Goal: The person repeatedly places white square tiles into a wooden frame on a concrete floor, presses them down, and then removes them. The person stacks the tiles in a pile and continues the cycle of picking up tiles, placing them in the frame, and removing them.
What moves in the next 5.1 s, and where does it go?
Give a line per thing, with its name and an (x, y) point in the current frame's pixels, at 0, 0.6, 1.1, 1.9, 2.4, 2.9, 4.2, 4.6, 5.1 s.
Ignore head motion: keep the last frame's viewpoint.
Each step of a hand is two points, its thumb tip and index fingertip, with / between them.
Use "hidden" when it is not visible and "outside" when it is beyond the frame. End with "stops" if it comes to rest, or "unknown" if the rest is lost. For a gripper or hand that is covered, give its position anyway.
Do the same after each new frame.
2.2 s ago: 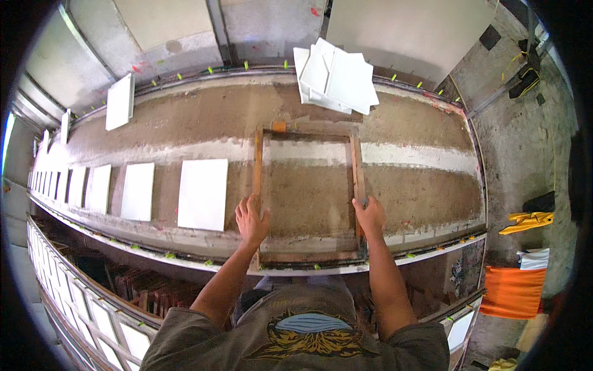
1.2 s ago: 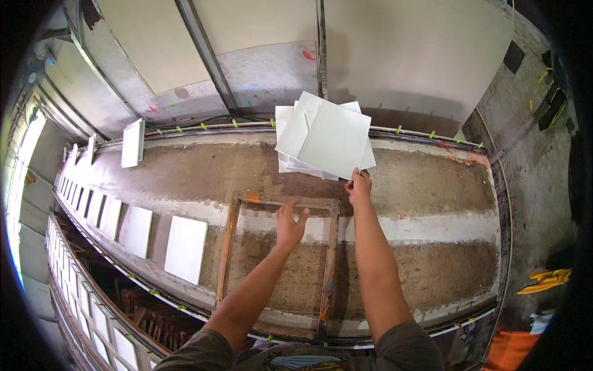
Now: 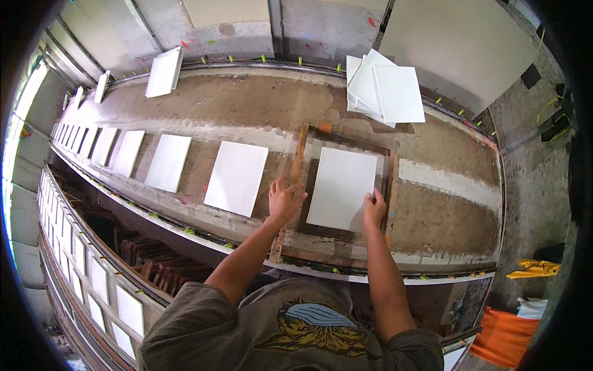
white tile: (342, 188) (331, 197) stops
left hand: (306, 195)/(300, 184) (308, 204)/(299, 199) (306, 207)/(300, 200) (307, 208)/(300, 202) (305, 208)/(299, 202) (306, 209)/(300, 202) (334, 203)/(330, 183) (332, 204)/(330, 184) (331, 202)/(326, 189)
right hand: (368, 194)/(375, 187) (355, 199)/(363, 194) (356, 202)/(364, 196) (356, 204)/(364, 198) (354, 204)/(362, 200) (355, 204)/(363, 199) (345, 181)/(360, 169) (322, 165)/(328, 172) (348, 172)/(352, 183)

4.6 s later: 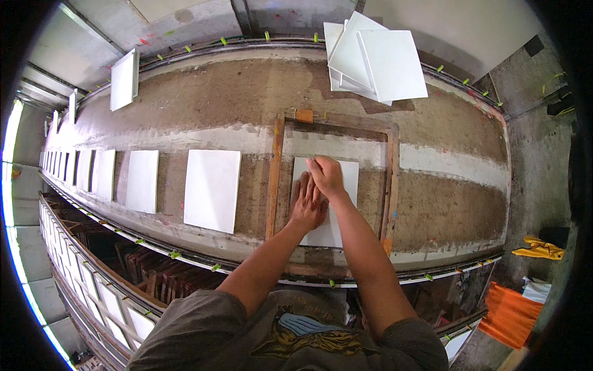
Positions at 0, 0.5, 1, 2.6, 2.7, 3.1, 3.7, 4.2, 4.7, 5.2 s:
wooden frame: (331, 198) (331, 198) (331, 198) (398, 174) (402, 176) (417, 197) (419, 206) (427, 206) stops
left hand: (325, 203)/(320, 180) (323, 201)/(316, 187) (322, 200)/(320, 186) (335, 189)/(322, 177) (341, 191)/(328, 179) (372, 209)/(361, 196) (375, 214)/(363, 206) stops
right hand: (309, 162)/(316, 167) (341, 166)/(346, 178) (336, 199)/(343, 209) (436, 201)/(448, 195) (437, 202)/(449, 196) (443, 214)/(453, 207) (445, 216)/(453, 210) (449, 218)/(457, 213) stops

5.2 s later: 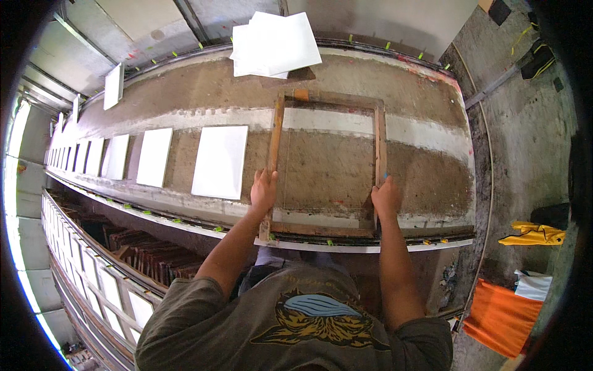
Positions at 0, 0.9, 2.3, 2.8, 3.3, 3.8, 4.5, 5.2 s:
white tile: (289, 43) (289, 43) (322, 110) (330, 150) (325, 160) (321, 164) stops
left hand: (276, 172)/(268, 169) (286, 132)/(274, 120) (307, 91)/(297, 84) (300, 145)/(290, 137) (292, 176)/(281, 164) (293, 175)/(284, 170) stops
right hand: (377, 188)/(387, 183) (331, 129)/(347, 116) (333, 59)/(337, 60) (354, 150)/(370, 136) (350, 156)/(363, 143) (345, 158)/(358, 144) (342, 161)/(357, 148) (341, 163)/(356, 149)

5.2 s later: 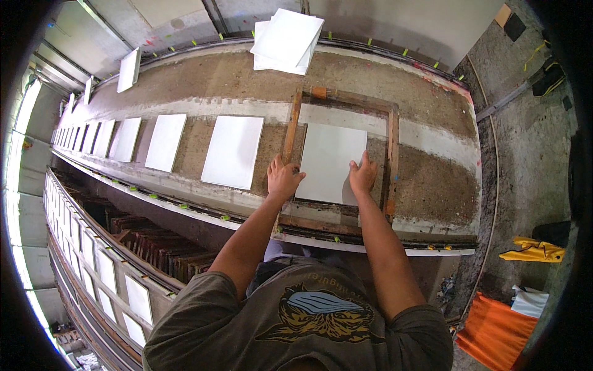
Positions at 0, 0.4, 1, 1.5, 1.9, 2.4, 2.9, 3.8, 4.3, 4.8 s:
left hand: (303, 176)/(296, 168) (303, 176)/(296, 168) (303, 176)/(299, 160) (328, 172)/(325, 155) (332, 176)/(328, 156) (333, 176)/(328, 156) (333, 176)/(328, 156) (333, 178)/(331, 158) (297, 173)/(282, 156) (284, 177)/(272, 162)
right hand: (352, 163)/(367, 151) (352, 164)/(367, 152) (349, 165)/(357, 149) (340, 168)/(349, 152) (341, 155)/(354, 138) (339, 160)/(351, 143) (349, 152)/(352, 163) (361, 153)/(367, 158) (382, 191)/(398, 182) (385, 186)/(399, 179)

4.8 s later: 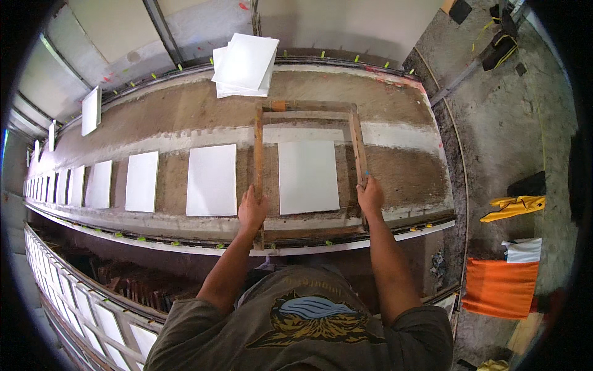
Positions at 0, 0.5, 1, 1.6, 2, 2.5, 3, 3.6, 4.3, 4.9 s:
wooden frame: (309, 169) (331, 139) (381, 153) (387, 171) (388, 170) (387, 171) (387, 171) (390, 172) (391, 172) (394, 167)
left hand: (264, 197)/(250, 184) (279, 167)/(264, 155) (342, 174)/(326, 165) (353, 191)/(337, 183) (355, 191)/(339, 183) (350, 190)/(336, 183) (348, 192)/(335, 183) (354, 200)/(340, 190) (354, 203)/(345, 194) (345, 192)/(332, 184)
right hand: (358, 185)/(369, 176) (379, 158)/(391, 149) (412, 169)/(420, 161) (418, 182)/(424, 175) (418, 183)/(425, 175) (419, 181)/(424, 177) (419, 185)/(426, 176) (419, 194)/(425, 179) (421, 195)/(428, 181) (399, 173)/(405, 162)

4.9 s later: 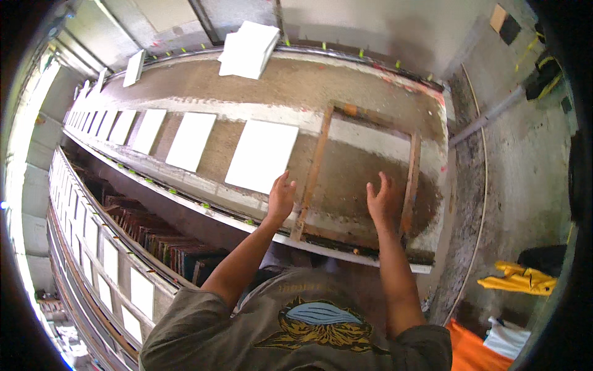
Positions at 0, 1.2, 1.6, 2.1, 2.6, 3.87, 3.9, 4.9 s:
white tile: (250, 46) (246, 45) (244, 48) (239, 69) (313, 96) (359, 178) stops
left hand: (294, 183)/(286, 171) (234, 100)/(232, 99) (228, 101)/(228, 100) (226, 79)/(213, 67) (288, 100)/(280, 98) (330, 185)/(321, 180) stops
right hand: (370, 184)/(381, 173) (259, 75)/(266, 77) (268, 69)/(270, 70) (299, 50)/(301, 54) (339, 91)/(366, 75) (368, 185)/(394, 171) (368, 185)/(394, 171) (365, 189)/(393, 176)

